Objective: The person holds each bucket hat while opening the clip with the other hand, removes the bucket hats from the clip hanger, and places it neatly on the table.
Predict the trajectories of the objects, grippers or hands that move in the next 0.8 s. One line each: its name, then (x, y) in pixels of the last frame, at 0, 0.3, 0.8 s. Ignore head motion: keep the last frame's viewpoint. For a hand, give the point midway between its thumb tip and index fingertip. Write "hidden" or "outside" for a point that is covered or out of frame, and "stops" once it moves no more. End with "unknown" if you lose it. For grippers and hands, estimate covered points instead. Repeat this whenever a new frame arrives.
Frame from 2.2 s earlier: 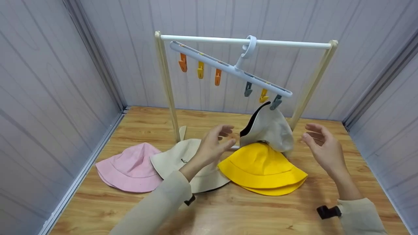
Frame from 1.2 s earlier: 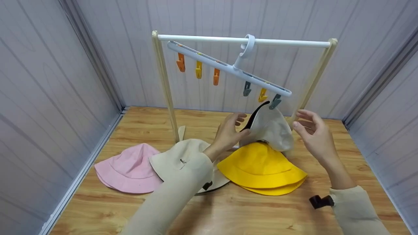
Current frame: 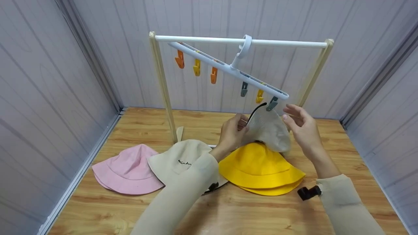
right hand: (283, 109) (275, 102) (273, 97)

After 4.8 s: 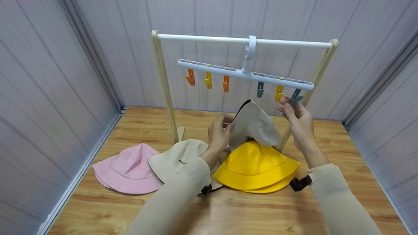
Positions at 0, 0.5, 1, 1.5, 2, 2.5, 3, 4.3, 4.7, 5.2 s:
light grey bucket hat: (254, 125) (251, 125) (246, 125) (244, 125) (243, 125) (241, 123) (238, 121) (256, 136) (270, 144) (287, 158)
left hand: (232, 120) (228, 120) (223, 119) (220, 119) (219, 120) (216, 118) (209, 115) (218, 130) (232, 141) (248, 157)
right hand: (283, 100) (284, 113) (283, 129) (271, 134) (268, 133) (267, 132) (268, 126) (294, 129) (309, 135) (324, 144)

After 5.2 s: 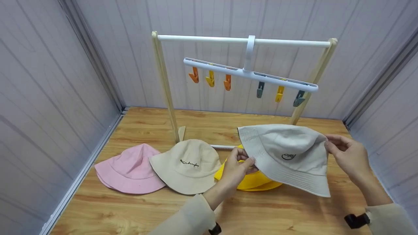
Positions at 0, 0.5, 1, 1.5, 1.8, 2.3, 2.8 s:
light grey bucket hat: (289, 155) (299, 168) (312, 175) (317, 175) (314, 174) stops
left hand: (251, 156) (262, 170) (281, 184) (290, 188) (289, 189) (291, 192) (294, 194)
right hand: (323, 138) (331, 150) (336, 152) (338, 151) (335, 151) (328, 154) (327, 156)

